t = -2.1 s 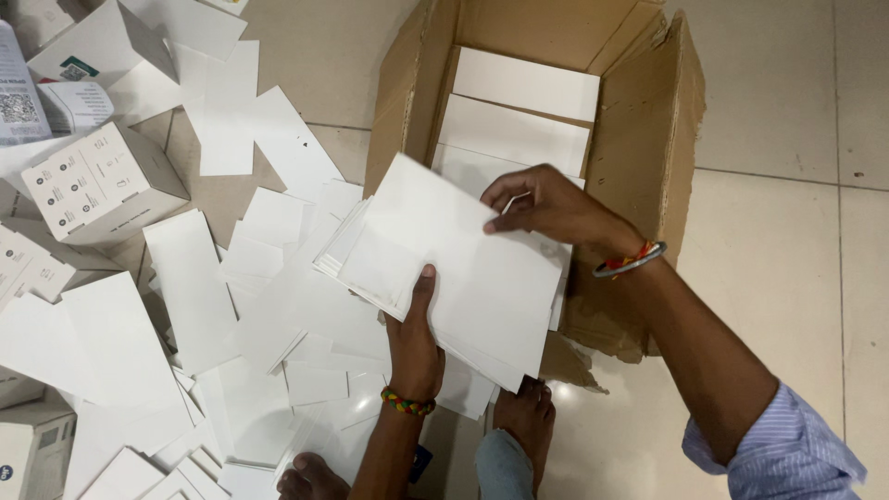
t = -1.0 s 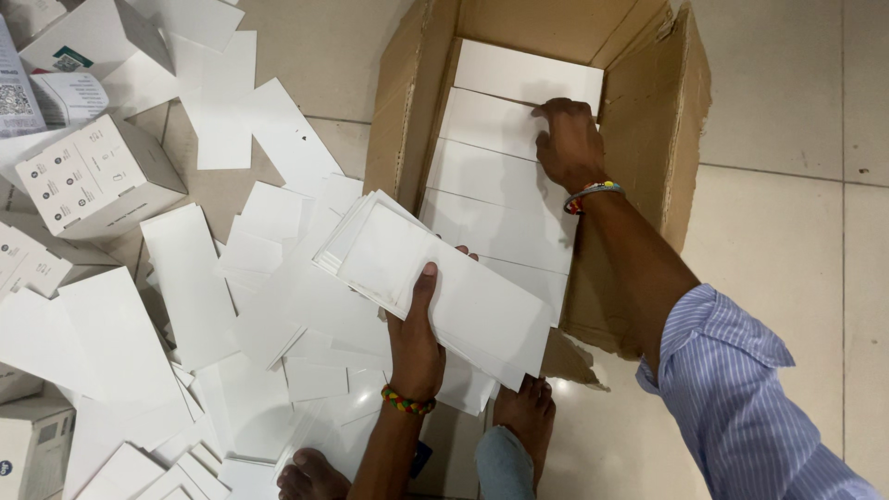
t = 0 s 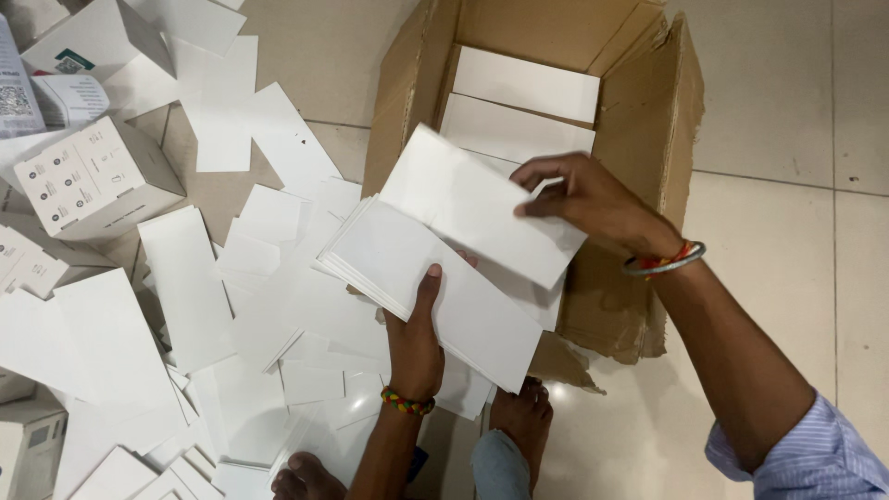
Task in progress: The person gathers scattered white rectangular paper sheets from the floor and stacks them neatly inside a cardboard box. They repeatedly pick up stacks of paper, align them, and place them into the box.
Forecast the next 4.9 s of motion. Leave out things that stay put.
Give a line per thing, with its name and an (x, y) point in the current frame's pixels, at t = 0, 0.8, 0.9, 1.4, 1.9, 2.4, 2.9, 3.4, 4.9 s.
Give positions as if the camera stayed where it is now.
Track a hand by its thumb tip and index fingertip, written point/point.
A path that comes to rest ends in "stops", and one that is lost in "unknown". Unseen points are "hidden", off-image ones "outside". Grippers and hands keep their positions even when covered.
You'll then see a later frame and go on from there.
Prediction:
white rectangular sheet: (482, 206) (510, 132) (512, 131) (523, 138) hidden hidden hidden hidden hidden
white rectangular sheet: hidden hidden hidden (464, 254) (513, 133) stops
white rectangular sheet: hidden hidden hidden hidden hidden hidden (468, 253) (503, 183) (503, 187)
left hand: (433, 270)/(451, 259) (429, 275)/(457, 258) (425, 279)/(460, 259) (447, 275)/(442, 263) (438, 271)/(457, 258) (427, 282)/(443, 257) (432, 272)/(430, 260) (428, 272)/(460, 263) (420, 273)/(462, 267)
right hand: (517, 216)/(507, 199) (539, 140)/(533, 102) (534, 130)/(530, 101) (491, 280)/(478, 252) (537, 165)/(519, 145) (508, 179)/(511, 156) (491, 269)/(483, 249) (514, 229)/(509, 198) (512, 284)/(498, 251)

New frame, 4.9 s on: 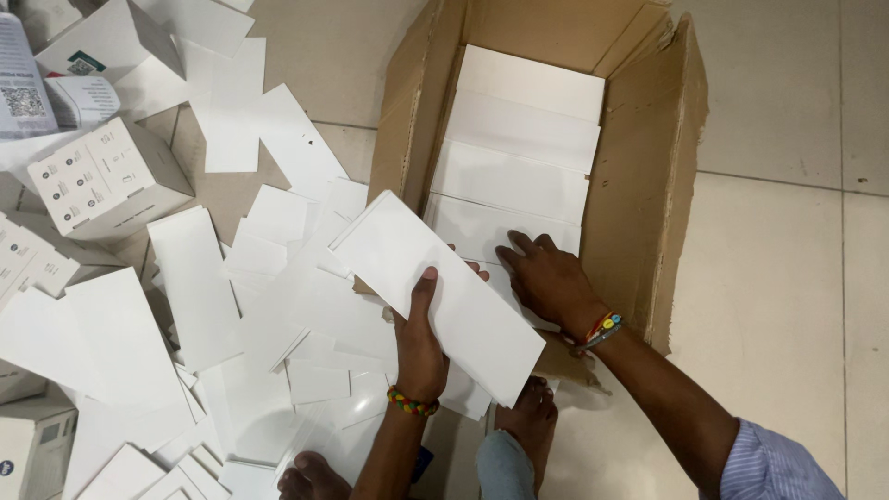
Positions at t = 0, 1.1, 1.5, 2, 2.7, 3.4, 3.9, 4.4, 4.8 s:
thin stack of white sheets: (438, 296) (435, 297) (432, 300) (434, 300) (432, 297) (436, 287) (431, 301) (432, 288) (473, 233)
white rectangular sheet: hidden (500, 216) (494, 290) (494, 293) (487, 283) hidden hidden hidden hidden
white rectangular sheet: hidden hidden hidden hidden hidden (488, 217) (499, 290) (506, 299) (506, 299)
left hand: (427, 271)/(469, 265) (427, 273)/(451, 266) (417, 276)/(459, 268) (421, 274)/(458, 268) (417, 280)/(459, 266) (448, 278)/(447, 255) (420, 278)/(451, 260) (437, 282)/(454, 264) (460, 281)/(447, 252)
right hand: (516, 283)/(502, 250) (533, 225)/(524, 202) (488, 318)/(489, 259) (503, 310)/(487, 277) (502, 301)/(494, 286) (530, 242)/(527, 227) (522, 290)/(512, 270) (527, 252)/(509, 249) (525, 252)/(515, 228)

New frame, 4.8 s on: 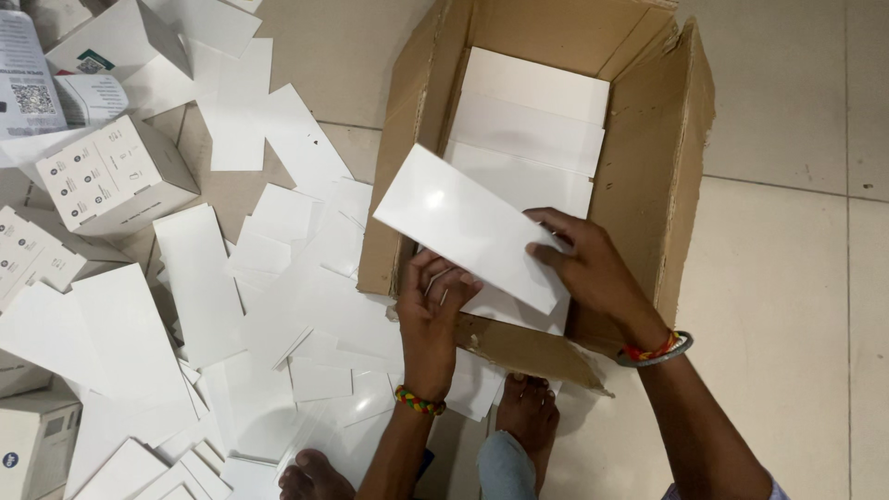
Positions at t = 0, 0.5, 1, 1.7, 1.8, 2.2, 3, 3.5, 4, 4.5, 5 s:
thin stack of white sheets: (474, 229) (499, 285) (495, 289) (473, 305) stops
thick stack of white sheets: hidden hidden hidden hidden hidden hidden (421, 364) (413, 358) (404, 358) (403, 365) (398, 411)
left hand: (460, 278)/(447, 248) (448, 279)/(438, 244) (448, 279)/(442, 248) (445, 271)/(448, 247) (447, 273)/(449, 247) (443, 201)/(408, 144) (221, 451)/(260, 398) (254, 473)/(295, 421) (245, 474)/(282, 421) (260, 480)/(298, 431) outside/(287, 422)
right hand: (526, 249)/(516, 225) (538, 282)/(524, 258) (524, 301)/(513, 273) (515, 294)/(509, 289) (523, 320)/(518, 321) (479, 401)/(480, 366) (441, 438)/(452, 342) (439, 412)/(444, 317) (435, 417)/(433, 309) (423, 422)/(403, 326) (427, 485)/(385, 379)

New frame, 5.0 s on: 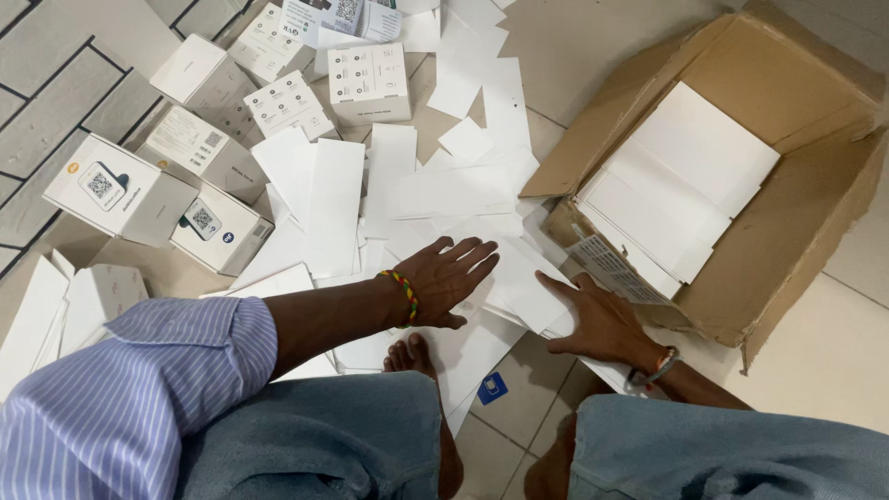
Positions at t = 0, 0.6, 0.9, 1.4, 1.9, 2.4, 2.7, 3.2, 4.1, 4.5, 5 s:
thick stack of white sheets: (549, 294) (569, 298) (606, 304) (607, 300) (597, 282) (620, 259) (559, 188) (516, 202) (494, 254) (490, 256) (485, 260)
left hand: (456, 327)/(489, 257) (487, 350)/(532, 240) (492, 330)/(525, 230) (503, 350)/(519, 247) (500, 323)/(504, 255) (521, 313)/(523, 237) (508, 288)/(489, 214) (508, 304)/(483, 208) (510, 310)/(484, 222) (502, 309)/(484, 228) (498, 312)/(485, 230)
right hand: (549, 356)/(542, 274) (588, 363)/(536, 256) (601, 350)/(536, 254) (577, 343)/(536, 247) (577, 333)/(545, 233) (588, 323)/(559, 220) (617, 171)/(694, 5) (497, 313)/(493, 238) (474, 310)/(478, 223) (477, 312)/(479, 226) (483, 312)/(484, 220)

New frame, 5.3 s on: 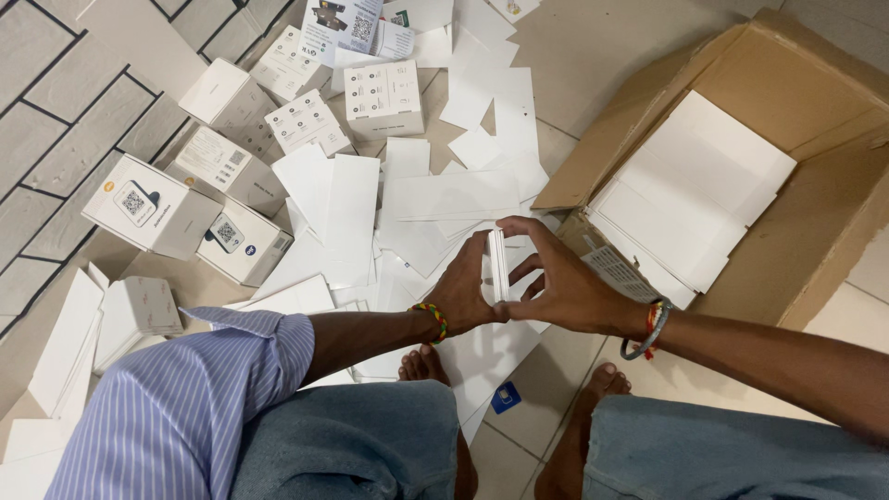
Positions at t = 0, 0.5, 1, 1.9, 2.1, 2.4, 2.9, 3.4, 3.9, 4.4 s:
open brown cardboard box: (721, 192) (721, 192) (721, 192) (721, 192) (721, 192) (729, 188) (744, 170) (743, 170) (715, 199) (699, 197)
left hand: (512, 318)/(498, 237) (513, 314)/(495, 241) (513, 316)/(501, 243) (518, 316)/(504, 246) (517, 313)/(502, 245) (515, 310)/(498, 238) (516, 311)/(499, 241) (515, 312)/(503, 243) (516, 309)/(502, 241) (529, 315)/(515, 245)
right hand: (504, 309)/(499, 225) (517, 279)/(516, 229) (516, 296)/(514, 247) (520, 272)/(524, 239) (587, 243)/(607, 205) (648, 294)/(643, 275) (690, 265)/(685, 248) (678, 277)/(649, 235) (651, 324)/(611, 278) (614, 309)/(614, 261)

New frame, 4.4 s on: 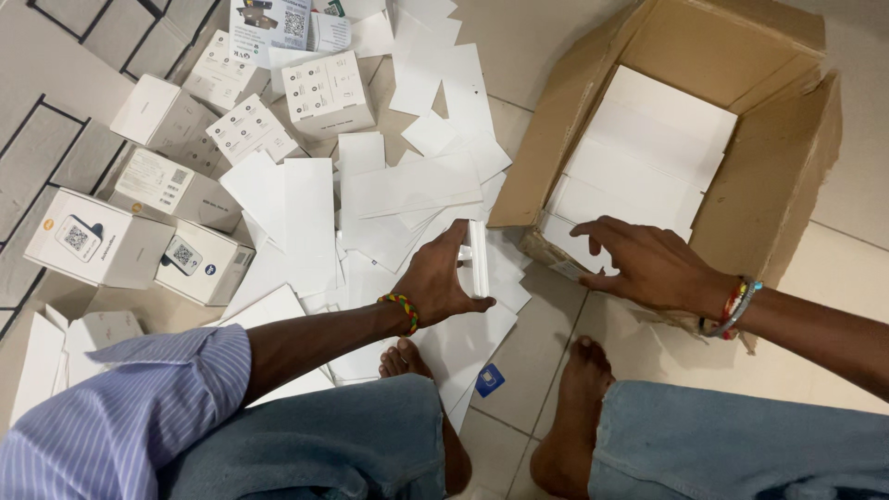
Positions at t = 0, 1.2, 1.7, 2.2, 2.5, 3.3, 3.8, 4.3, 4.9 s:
thick stack of white sheets: (476, 258) (546, 203) (515, 199) (538, 206) (546, 207) (568, 214) (568, 220) (568, 222) (560, 228)
white rectangular sheet: hidden hidden hidden hidden hidden (648, 144) (638, 164) (632, 170) (658, 149)
left hand: (496, 302)/(475, 233) (547, 189)/(558, 170) (506, 183)/(524, 174) (524, 182)/(543, 174) (528, 184)/(555, 182) (556, 199)/(565, 197) (557, 198)/(568, 193) (552, 199)/(564, 194) (563, 201)/(557, 204)
right hand: (581, 286)/(577, 237) (626, 198)/(645, 148) (622, 244)/(627, 197) (608, 231)/(623, 195) (605, 229)/(621, 198) (659, 168)/(662, 149) (653, 171)/(643, 157) (633, 190)/(634, 182) (605, 204)/(600, 190)

